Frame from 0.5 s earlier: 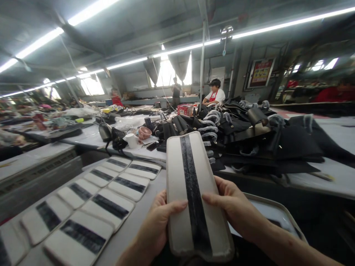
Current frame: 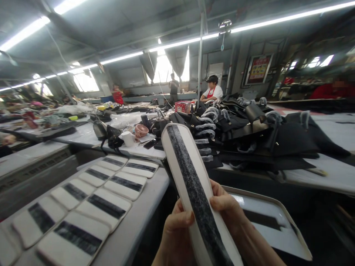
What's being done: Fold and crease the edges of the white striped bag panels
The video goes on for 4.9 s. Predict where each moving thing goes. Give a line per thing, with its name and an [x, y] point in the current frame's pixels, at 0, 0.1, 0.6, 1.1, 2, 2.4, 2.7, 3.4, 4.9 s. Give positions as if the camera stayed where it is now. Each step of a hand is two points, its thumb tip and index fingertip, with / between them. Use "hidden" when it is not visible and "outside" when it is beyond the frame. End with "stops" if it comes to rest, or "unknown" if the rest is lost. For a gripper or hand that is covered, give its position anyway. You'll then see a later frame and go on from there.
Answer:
white panel with black stripe: [194, 194] [195, 195] [189, 181] [194, 193] [234, 151] [242, 149] [240, 155] [247, 158] [255, 187]
left hand: [196, 219]/[204, 204] [197, 217]/[203, 204] [169, 199]/[187, 192] [199, 239]/[208, 218] [248, 242]/[247, 194] [194, 168]/[195, 156] [194, 171]/[180, 156] [201, 175]/[197, 166] [190, 195]/[188, 189]
right hand: [213, 205]/[195, 187] [210, 203]/[194, 189] [201, 181]/[194, 166] [211, 196]/[192, 181] [257, 155]/[244, 149] [274, 160]/[254, 151] [275, 167]/[257, 159] [283, 176]/[266, 167] [263, 186]/[253, 186]

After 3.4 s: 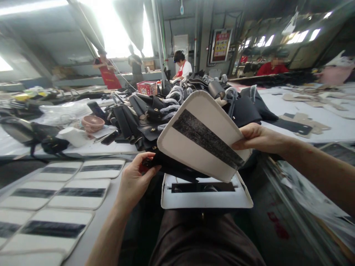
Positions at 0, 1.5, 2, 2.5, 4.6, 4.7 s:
white panel with black stripe: [204, 138] [213, 165] [203, 184] stops
left hand: [160, 167]/[155, 157] [157, 186]/[155, 180] unknown
right hand: [234, 150]/[221, 144] [219, 163]/[212, 163] [204, 178]/[201, 179] [203, 178]/[190, 173] [185, 200]/[175, 185] [185, 200]/[175, 185]

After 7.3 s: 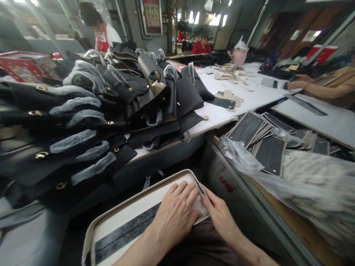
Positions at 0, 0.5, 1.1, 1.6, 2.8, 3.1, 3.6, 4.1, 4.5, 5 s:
black bag with beige-rimmed base: [151, 223] [150, 221] [148, 221] [148, 220] [148, 217] [148, 216] [146, 219] [147, 221] [148, 222] [150, 223]
left hand: [201, 212]/[201, 192] [199, 209]/[200, 193] [198, 209]/[201, 191] [198, 209]/[200, 191] [197, 208]/[196, 191] [194, 209]/[196, 192] [192, 206]/[196, 186] [194, 210]/[194, 186] [196, 211]/[195, 192] [195, 213]/[193, 191]
right hand: [201, 195]/[197, 183] [200, 192]/[195, 189] [207, 188]/[205, 185] [206, 198]/[204, 207] [202, 192]/[194, 186] [201, 193]/[192, 189] [198, 201]/[193, 193] [194, 189]/[198, 190] [192, 192]/[197, 184] [188, 193]/[194, 183]

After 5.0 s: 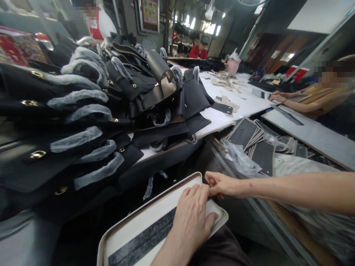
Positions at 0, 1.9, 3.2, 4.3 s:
white panel with black stripe: [164, 225] [167, 229] [173, 222] [173, 220]
black bag with beige-rimmed base: [164, 228] hidden [175, 226] [175, 223]
right hand: [205, 194]/[208, 185] outside outside outside

